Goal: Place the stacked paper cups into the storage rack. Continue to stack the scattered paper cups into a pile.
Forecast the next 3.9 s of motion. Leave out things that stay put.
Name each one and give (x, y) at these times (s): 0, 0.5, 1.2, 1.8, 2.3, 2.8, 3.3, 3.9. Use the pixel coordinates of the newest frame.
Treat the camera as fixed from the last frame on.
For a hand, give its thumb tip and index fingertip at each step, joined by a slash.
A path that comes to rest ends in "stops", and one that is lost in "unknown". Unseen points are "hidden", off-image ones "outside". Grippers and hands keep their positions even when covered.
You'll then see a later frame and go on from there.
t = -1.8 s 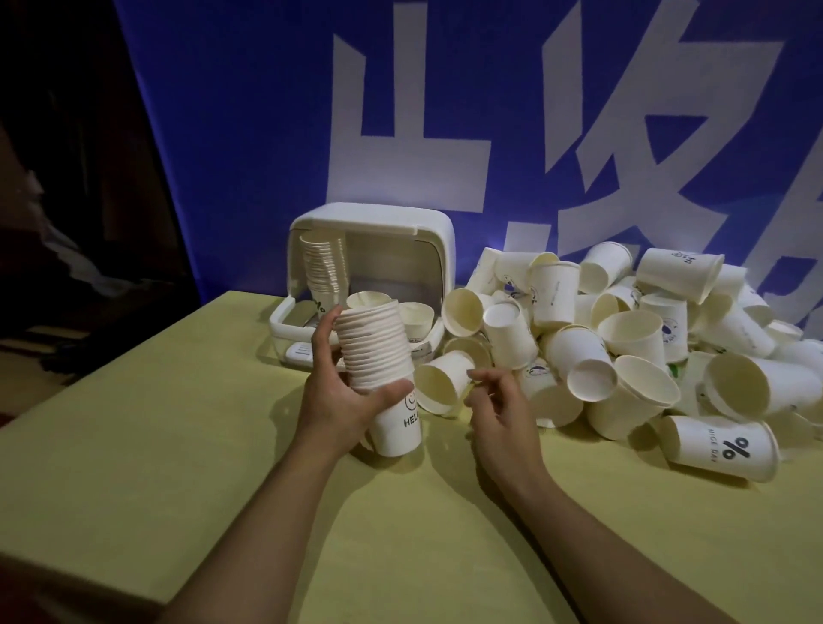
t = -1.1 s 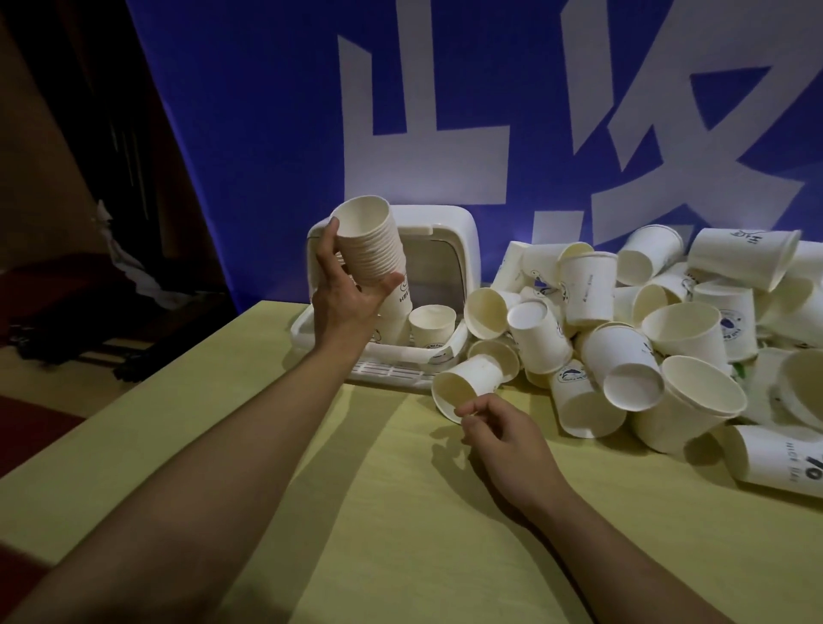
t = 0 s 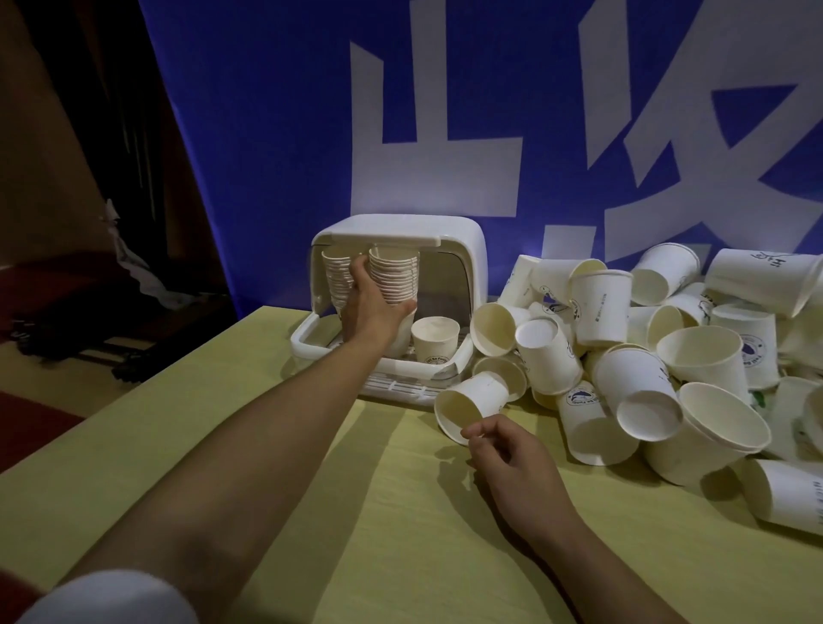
HELLO smiley paper cup: (471, 404) (471, 404) (471, 404) (466, 405) (438, 408) (500, 449) (514, 474) (501, 460)
percent-sign paper cup: (638, 391) (638, 391) (638, 391) (638, 391) (638, 391) (630, 381) (551, 376) (530, 390)
left hand: (413, 303)/(364, 261) (414, 298)/(364, 265) (451, 416)/(456, 407) (458, 436)/(441, 383) (455, 423)/(428, 365) (529, 442)/(517, 387) (546, 467)/(516, 365) (528, 450)/(500, 367)
right hand: (474, 437)/(461, 437) (477, 434)/(464, 436) (508, 424)/(497, 417) (490, 441)/(485, 392) (541, 413)/(529, 392) (614, 397)/(661, 365) (558, 418)/(616, 358) (550, 418)/(572, 353)

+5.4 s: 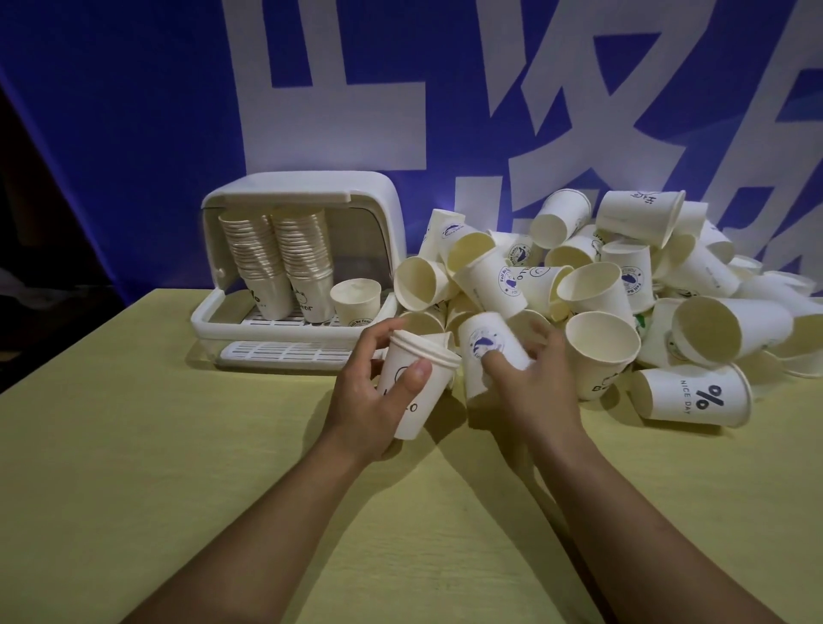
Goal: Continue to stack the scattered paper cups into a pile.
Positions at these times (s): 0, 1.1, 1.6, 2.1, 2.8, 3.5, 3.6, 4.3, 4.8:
HELLO smiley paper cup: (413, 389) (441, 417) (410, 386) (362, 361) (368, 362) (429, 409) (426, 408) (435, 399) (651, 433)
blue-logo paper cup: (491, 354) (468, 322) hidden hidden hidden hidden hidden hidden hidden
blue-logo paper cup: hidden hidden hidden (427, 353) (466, 345) (460, 311) (459, 311) hidden hidden
left hand: (427, 364)/(410, 318) (463, 407)/(445, 320) (419, 365)/(401, 309) (373, 328)/(342, 292) (376, 332)/(347, 293) (449, 397)/(431, 314) (446, 393)/(427, 311) (446, 381)/(426, 318) (677, 425)/(649, 337)
right hand: (489, 351)/(534, 311) (489, 333)/(498, 345) (467, 348)/(453, 320) (438, 388)/(453, 362) (457, 371)/(473, 323) (486, 338)/(484, 333) (476, 336)/(500, 307) (516, 317)/(503, 309) (690, 395)/(683, 369)

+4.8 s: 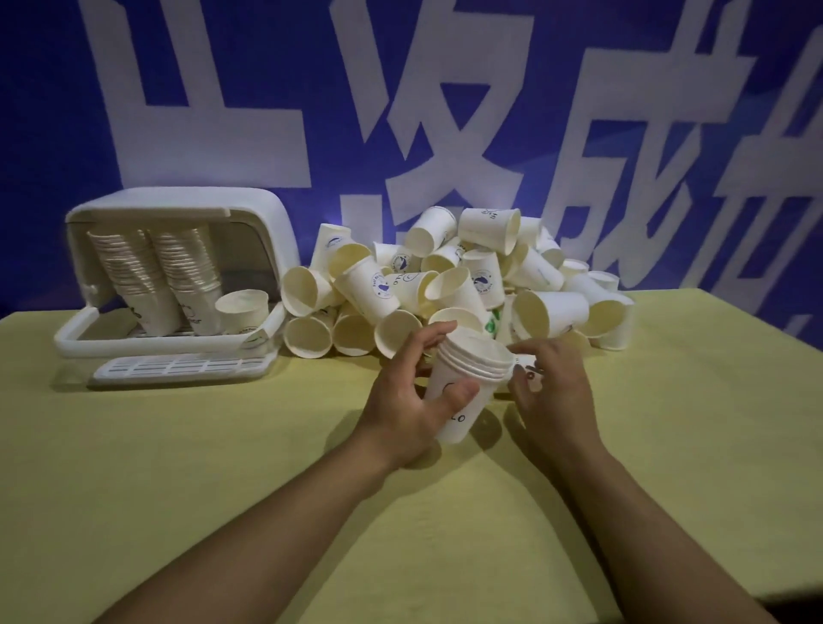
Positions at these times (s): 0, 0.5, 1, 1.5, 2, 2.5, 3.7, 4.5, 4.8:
HELLO smiley paper cup: (462, 394) (447, 407) (456, 427) (464, 451) (457, 440) (446, 420) (449, 422) (445, 415) (446, 414)
percent-sign NICE DAY paper cup: (527, 374) (518, 375) (533, 356) (502, 344) (485, 352) hidden hidden hidden hidden
blue-logo paper cup: (549, 314) (549, 314) (549, 314) (542, 332) (534, 349) (527, 367) hidden hidden hidden
white printed paper cup: hidden hidden hidden (538, 318) (538, 318) (538, 318) (538, 318) (543, 316) (498, 327)
left hand: (477, 385)/(460, 320) (456, 390)/(436, 335) (460, 404)/(452, 347) (475, 431)/(470, 351) (468, 422)/(457, 346) (456, 398)/(442, 333) (462, 400)/(448, 329) (458, 397)/(439, 327) (463, 400)/(440, 327)
right hand: (518, 368)/(510, 348) (521, 400)/(513, 361) (509, 364)/(553, 310) (517, 381)/(542, 336) (505, 376)/(517, 324) (536, 362)/(538, 333) (528, 351)/(522, 330) (530, 320)/(580, 283) (493, 343)/(512, 295)

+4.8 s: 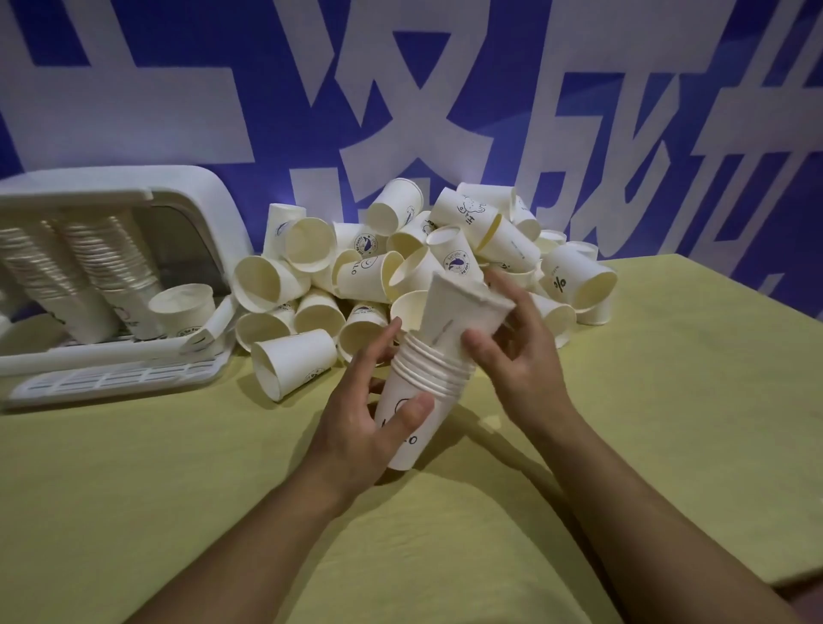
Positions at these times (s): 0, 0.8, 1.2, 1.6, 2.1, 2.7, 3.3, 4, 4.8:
HELLO smiley paper cup: (411, 418) (405, 410) (406, 414) (417, 428) (415, 419) (419, 427) (414, 427) (411, 424) (423, 458)
percent-sign paper cup: (577, 277) (573, 271) (556, 276) (460, 353) hidden hidden hidden hidden hidden
blue-logo paper cup: (552, 319) (552, 319) (552, 319) (552, 319) (536, 315) (504, 315) hidden hidden hidden
blue-logo paper cup: (595, 310) (595, 310) (595, 310) (595, 310) (595, 310) (595, 310) (595, 310) (591, 288) (463, 316)
left hand: (431, 400)/(400, 317) (414, 386)/(385, 304) (424, 394)/(389, 309) (438, 405)/(416, 325) (418, 385)/(398, 313) (437, 403)/(415, 323) (411, 387)/(382, 309) (420, 386)/(374, 306) (452, 429)/(425, 325)
right hand: (462, 332)/(482, 274) (556, 284)/(602, 257) (575, 265)/(605, 231) (488, 346)/(436, 313) (520, 336)/(560, 292) (537, 303)/(530, 262) (510, 313)/(473, 305) (570, 299)/(597, 270) (510, 323)/(517, 317)

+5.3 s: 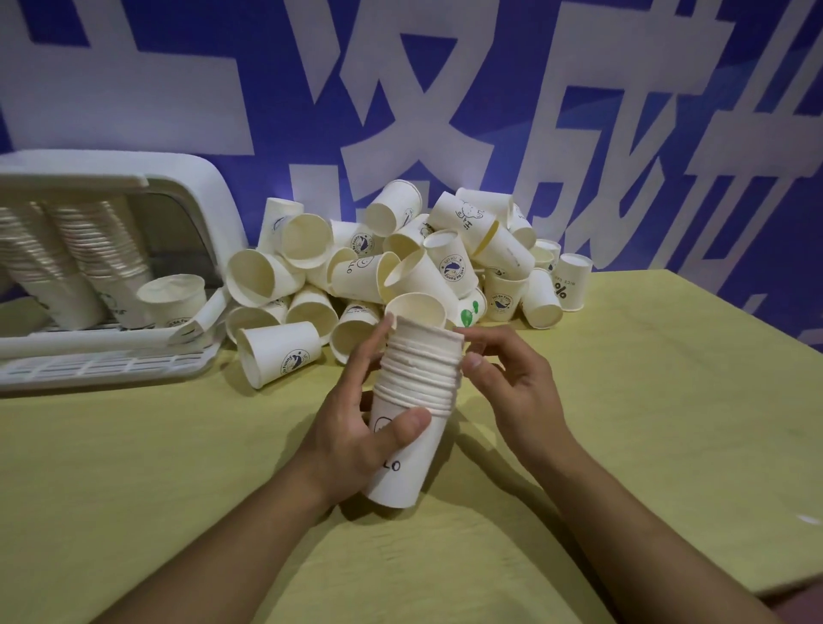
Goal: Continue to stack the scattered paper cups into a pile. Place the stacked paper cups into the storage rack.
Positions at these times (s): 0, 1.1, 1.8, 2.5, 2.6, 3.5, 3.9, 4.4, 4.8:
HELLO smiley paper cup: (404, 454) (367, 422) (388, 439) (346, 422) (297, 411) (162, 300) (177, 303) hidden hidden
left hand: (431, 425)/(396, 316) (393, 385)/(349, 304) (430, 422)/(378, 303) (367, 361)/(316, 283) (310, 344)/(252, 269) (178, 278)/(106, 224) (192, 289)/(133, 237) (177, 290)/(84, 223) (281, 374)/(226, 306)
right hand: (466, 355)/(452, 338) (403, 343)/(434, 291) (430, 329)/(440, 283) (374, 317)/(388, 279) (349, 302)/(347, 283) (271, 382)/(259, 377) (269, 382)/(255, 378) (283, 376)/(270, 357) (308, 364)/(297, 342)

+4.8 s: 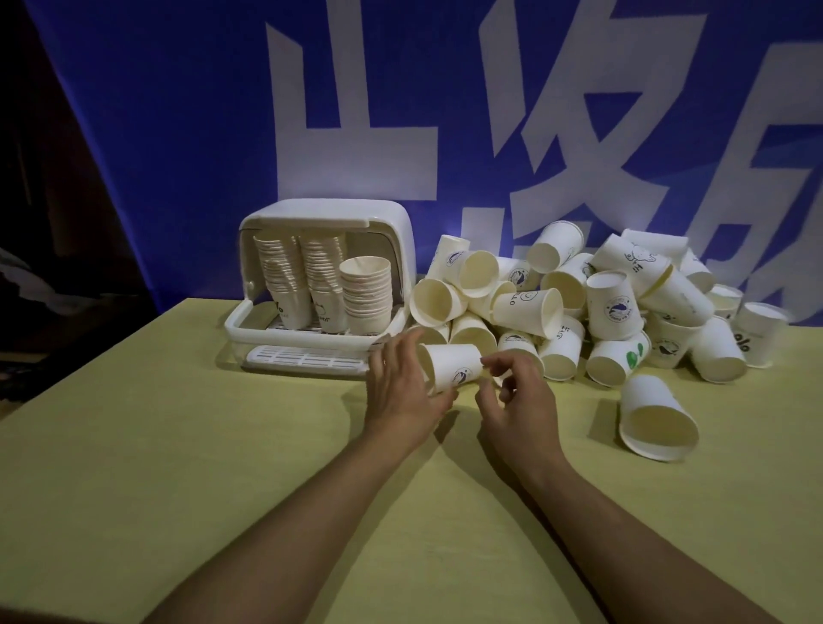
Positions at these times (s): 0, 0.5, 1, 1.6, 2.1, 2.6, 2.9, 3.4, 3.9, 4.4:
blue whale-logo paper cup: (450, 367) (461, 361) (466, 399) (481, 414) (488, 437) (483, 432) (473, 420) (377, 346) (352, 231) (368, 264)
percent-sign paper cup: (656, 417) (656, 417) (607, 364) (531, 375) (506, 364) (497, 375) (482, 384) (359, 311) (350, 204) (368, 238)
left hand: (454, 388)/(417, 324) (451, 385)/(443, 338) (488, 401)/(459, 334) (508, 427)/(489, 344) (514, 424)/(467, 335) (515, 441)/(469, 333) (489, 420)/(476, 363) (391, 334)/(360, 297) (375, 246)/(331, 199) (387, 272)/(377, 242)
right hand: (484, 383)/(480, 361) (550, 362)/(550, 347) (581, 370)/(617, 336) (516, 368)/(523, 334) (500, 373)/(514, 314) (491, 398)/(494, 332) (474, 406)/(476, 351) (429, 357)/(432, 334) (414, 385)/(410, 357) (413, 383)/(407, 358)

